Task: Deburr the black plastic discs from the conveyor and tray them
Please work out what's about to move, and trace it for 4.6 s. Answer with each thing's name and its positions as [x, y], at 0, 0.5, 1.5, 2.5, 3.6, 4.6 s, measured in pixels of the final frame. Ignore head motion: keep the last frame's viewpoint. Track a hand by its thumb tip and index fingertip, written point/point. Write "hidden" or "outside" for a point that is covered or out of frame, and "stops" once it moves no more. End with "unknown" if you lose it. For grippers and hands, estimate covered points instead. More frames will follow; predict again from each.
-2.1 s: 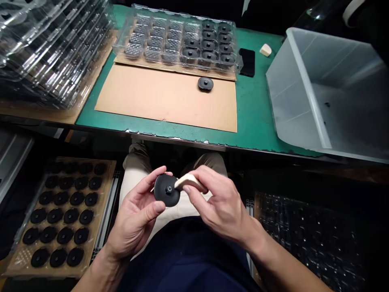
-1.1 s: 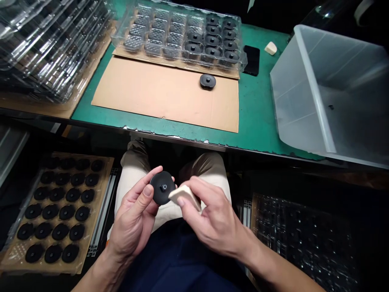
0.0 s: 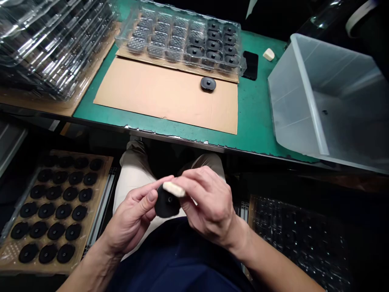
black plastic disc: [167, 201] [165, 211] [160, 184] [163, 185] [164, 195] [170, 194]
cream deburring block: [174, 190] [169, 202] [174, 192] [170, 188] [177, 210] [184, 210]
left hand: [157, 188]/[168, 177] [160, 189]/[177, 188] [156, 190]/[151, 168] [164, 199]/[156, 170] [162, 190]/[165, 176] [169, 178]/[174, 175]
right hand: [183, 191]/[175, 187] [178, 203]/[165, 196] [174, 188]/[180, 199] [169, 191]/[175, 202] [173, 194]/[181, 209] [179, 188]/[183, 208]

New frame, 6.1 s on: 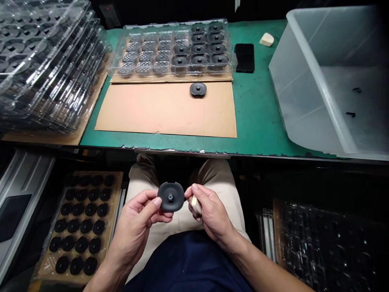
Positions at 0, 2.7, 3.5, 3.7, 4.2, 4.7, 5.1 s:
black plastic disc: [171, 196] [181, 42] stops
black plastic disc: [198, 89] [88, 128] [140, 212] [154, 219] [136, 219] [143, 225] [142, 218]
cream deburring block: [196, 204] [135, 120] [159, 206] [167, 234] [161, 208] [150, 210] [155, 206]
left hand: [163, 196]/[165, 196] [81, 115]/[88, 115] [126, 215]/[142, 196] [144, 237]/[146, 200] [129, 232]/[129, 199] [127, 227]/[134, 200] [122, 214]/[134, 197]
right hand: [193, 182]/[186, 195] [136, 121]/[130, 118] unknown

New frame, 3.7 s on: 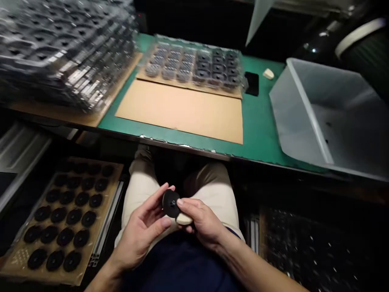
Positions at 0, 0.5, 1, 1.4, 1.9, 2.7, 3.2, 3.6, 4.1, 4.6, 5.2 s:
black plastic disc: [172, 204] [161, 199] [167, 205] [163, 200] [165, 205] [162, 202] [157, 195] [164, 216] [160, 202] [167, 221] [162, 188]
cream deburring block: [184, 218] [189, 190] [180, 190] [181, 189] [176, 192] [174, 196] [173, 198] [161, 212] [169, 201] [162, 210] [174, 183]
left hand: [169, 215]/[167, 185] [160, 207]/[157, 180] [158, 203]/[161, 182] [150, 192]/[158, 180] [153, 191]/[163, 183] [148, 189]/[160, 184] [145, 189]/[154, 179] [154, 193]/[169, 191] [152, 188]/[164, 185] [159, 195]/[172, 206] [161, 200]/[150, 177]
right hand: [178, 198]/[176, 214] [189, 194]/[186, 178] [187, 192]/[179, 190] [186, 195]/[182, 198] [182, 201]/[174, 198] [175, 202]/[172, 203] [172, 198]/[171, 202] [171, 205]/[160, 204] [172, 202]/[170, 208] [171, 208]/[159, 207] [171, 185]/[173, 193]

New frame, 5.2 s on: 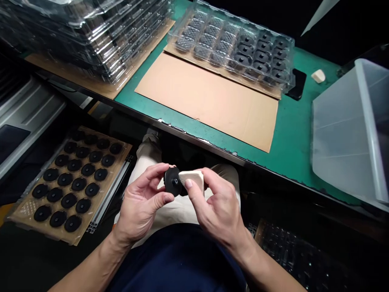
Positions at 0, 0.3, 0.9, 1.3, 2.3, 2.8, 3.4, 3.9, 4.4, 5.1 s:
black plastic disc: [174, 182] [170, 178] [172, 191] [171, 194] [172, 220] [175, 186] [171, 203] [170, 190] [180, 194] [188, 191]
cream deburring block: [192, 180] [189, 191] [190, 195] [192, 196] [176, 208] [185, 195] [182, 194] [201, 184] [193, 208] [198, 211]
left hand: [174, 196]/[166, 167] [170, 188]/[161, 161] [163, 186]/[168, 168] [163, 186]/[169, 172] [170, 194]/[181, 203] [173, 199]/[169, 175] [163, 196]/[172, 181] [167, 180]/[174, 173] [188, 199]/[184, 174] [185, 184]/[185, 173]
right hand: [189, 182]/[189, 191] [189, 189]/[194, 202] [192, 197]/[200, 208] [194, 198]/[202, 209] [185, 209]/[178, 209] [183, 195]/[191, 207] [187, 198]/[184, 198] [201, 178]/[196, 179] [193, 187]/[184, 201] [199, 189]/[198, 208]

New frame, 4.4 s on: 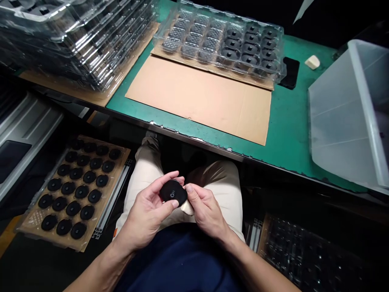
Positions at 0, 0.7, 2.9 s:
black plastic disc: [173, 194] [182, 190] [252, 191]
cream deburring block: [187, 207] [193, 210] [261, 211]
left hand: [180, 198]/[177, 173] [179, 183]/[179, 173] unknown
right hand: [186, 186]/[179, 200] [192, 188]/[193, 207] [258, 191]/[252, 199]

